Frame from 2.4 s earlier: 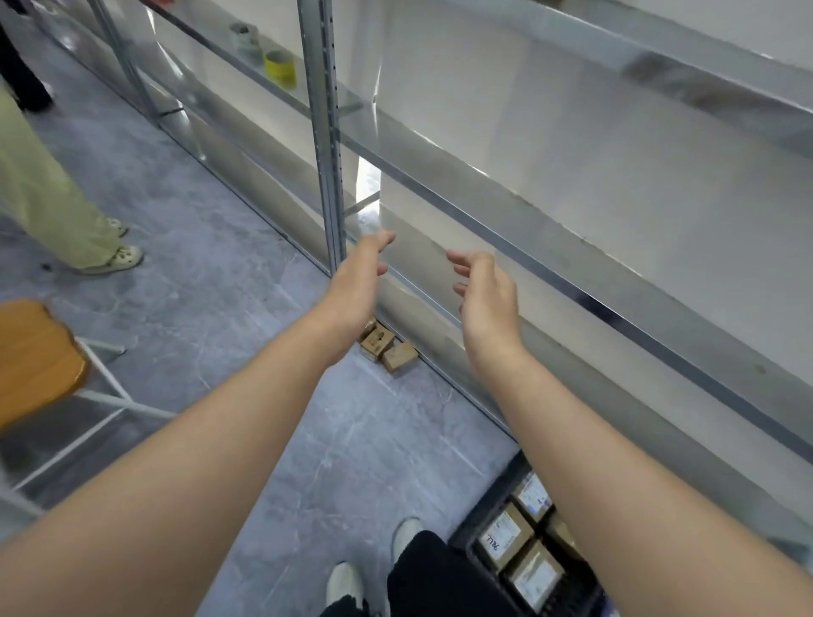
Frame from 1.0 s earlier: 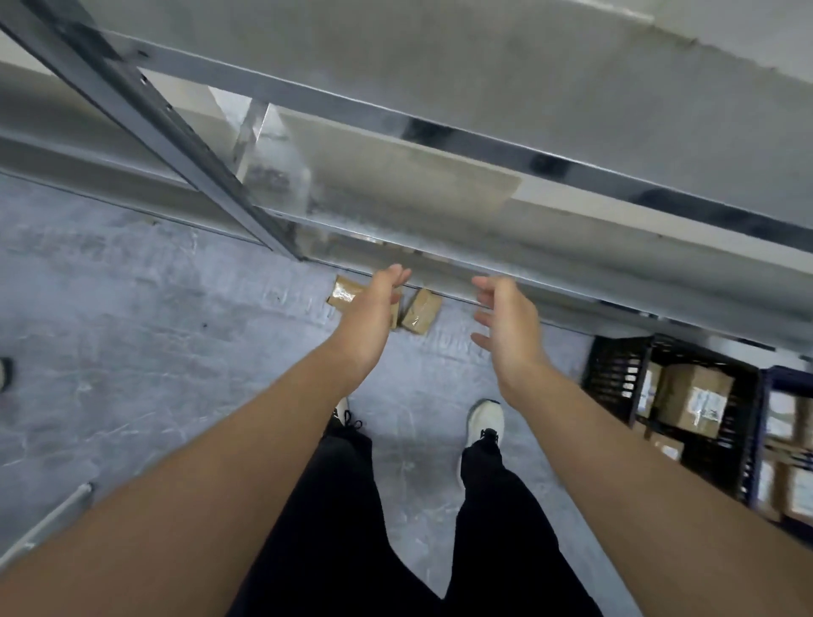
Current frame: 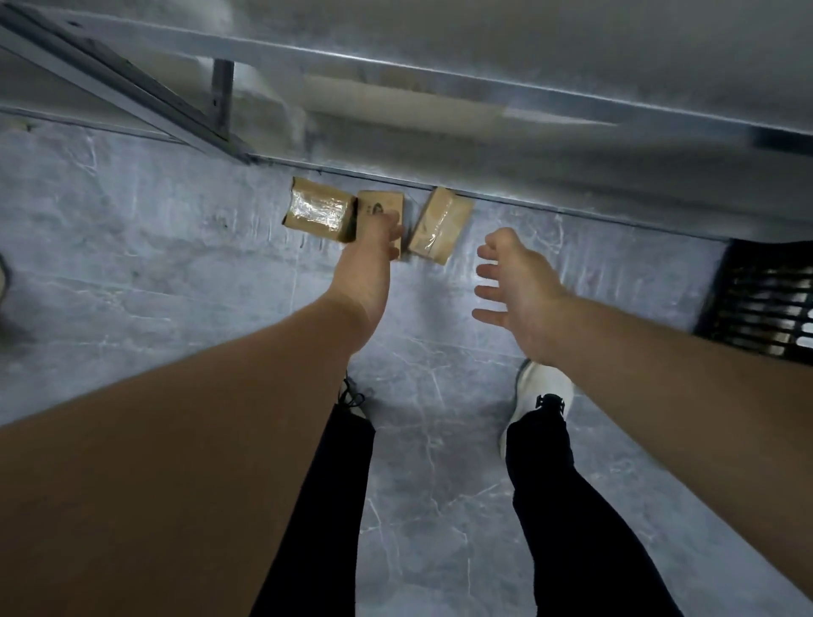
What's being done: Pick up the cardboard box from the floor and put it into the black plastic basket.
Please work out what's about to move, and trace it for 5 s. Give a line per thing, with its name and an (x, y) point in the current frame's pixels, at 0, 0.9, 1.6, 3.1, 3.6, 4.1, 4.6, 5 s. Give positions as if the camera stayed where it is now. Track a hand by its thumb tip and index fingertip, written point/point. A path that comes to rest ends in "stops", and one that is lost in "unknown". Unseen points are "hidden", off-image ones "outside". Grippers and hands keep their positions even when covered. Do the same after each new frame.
small cardboard box marked 7917: (441, 225) (441, 225) (446, 239) (470, 258) (598, 328) hidden hidden hidden
left hand: (389, 218)/(410, 230) (406, 211)/(420, 222) (417, 225)/(438, 239) (433, 193)/(455, 222) (574, 249)/(623, 324) unknown
right hand: (492, 239)/(472, 255) (455, 234)/(449, 247) (472, 253)/(455, 264) (517, 267)/(498, 251) (724, 372)/(697, 280) unknown

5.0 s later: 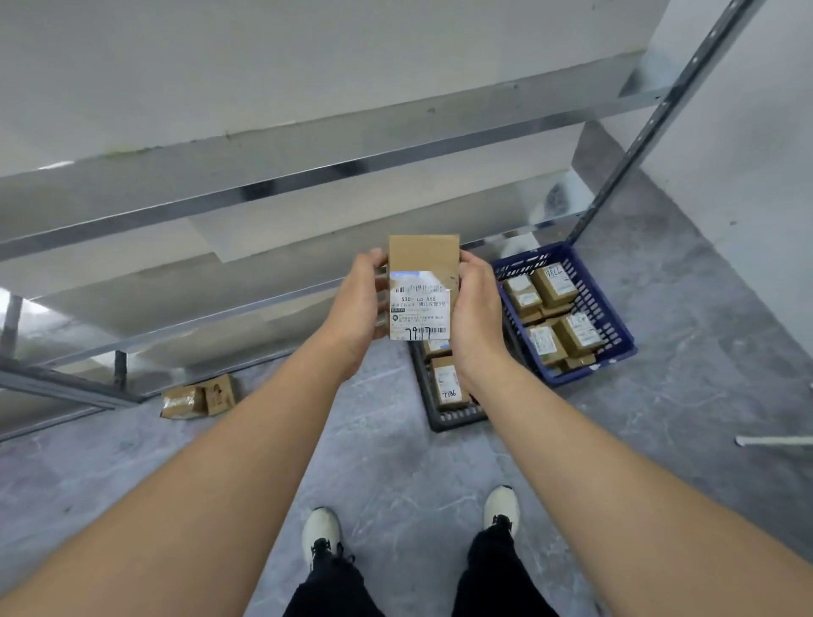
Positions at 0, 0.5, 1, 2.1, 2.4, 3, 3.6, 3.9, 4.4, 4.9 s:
small cardboard box marked 7917: (423, 288) (527, 259) (513, 276) (498, 351) (495, 360) (496, 363) (499, 365) (499, 365) (499, 365) hidden
left hand: (377, 253)/(409, 263) (495, 221)/(509, 234) (482, 258)/(503, 262) (478, 339)/(488, 343) (476, 350)/(487, 354) (479, 354)/(483, 358) (484, 300)/(498, 299) (482, 247)/(484, 253) (479, 127)/(476, 139) outside
right hand: (465, 271)/(454, 257) (553, 242)/(533, 250) (537, 259)/(522, 277) (507, 340)/(497, 354) (502, 352)/(494, 366) (501, 352)/(496, 362) (506, 294)/(497, 300) (514, 242)/(501, 250) (533, 111)/(506, 133) outside

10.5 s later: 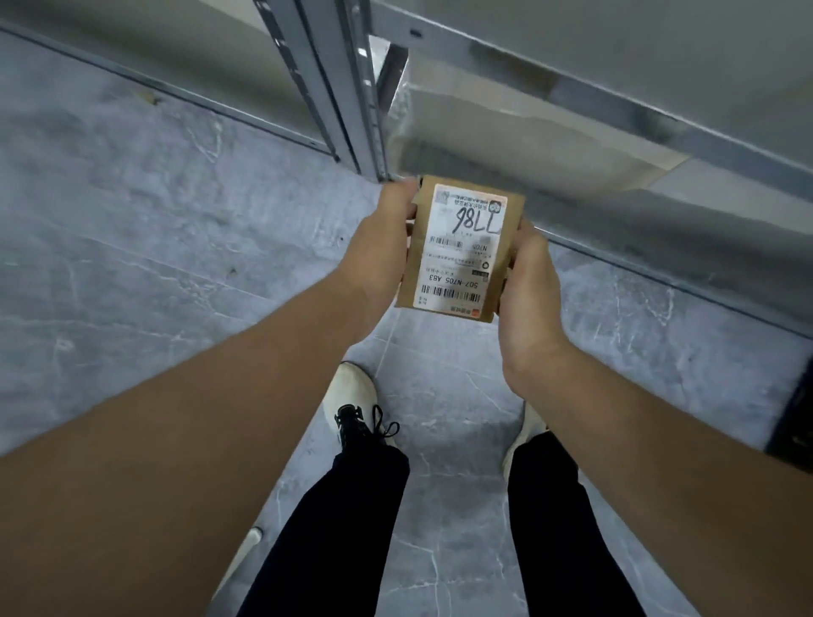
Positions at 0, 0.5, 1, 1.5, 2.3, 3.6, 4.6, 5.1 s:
small taped cardboard box marked 7786: (459, 249) (732, 177) hidden hidden hidden hidden hidden hidden

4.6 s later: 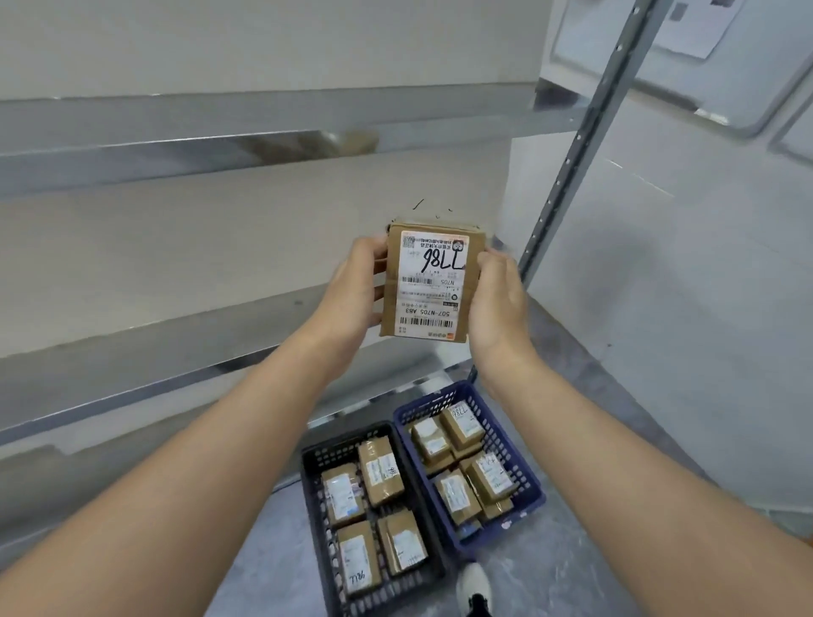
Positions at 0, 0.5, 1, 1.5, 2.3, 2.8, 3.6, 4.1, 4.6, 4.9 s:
small taped cardboard box marked 7786: (432, 281) (398, 343) (350, 416) (337, 476) (340, 490) (341, 486) (340, 492) (340, 492) (340, 492) hidden
left hand: (375, 233)/(417, 253) (355, 330)/(380, 331) (313, 421)/(332, 415) (309, 479)/(329, 482) (318, 488)/(337, 489) (323, 486)/(334, 486) (269, 427)/(281, 419) (152, 346)/(188, 332) outside unknown
right hand: (485, 255)/(466, 254) (427, 326)/(412, 323) (373, 397)/(364, 405) (354, 457)/(350, 471) (350, 476)/(345, 491) (348, 470)/(344, 482) (327, 407)/(317, 413) (258, 330)/(244, 345) (79, 115)/(63, 129) unknown

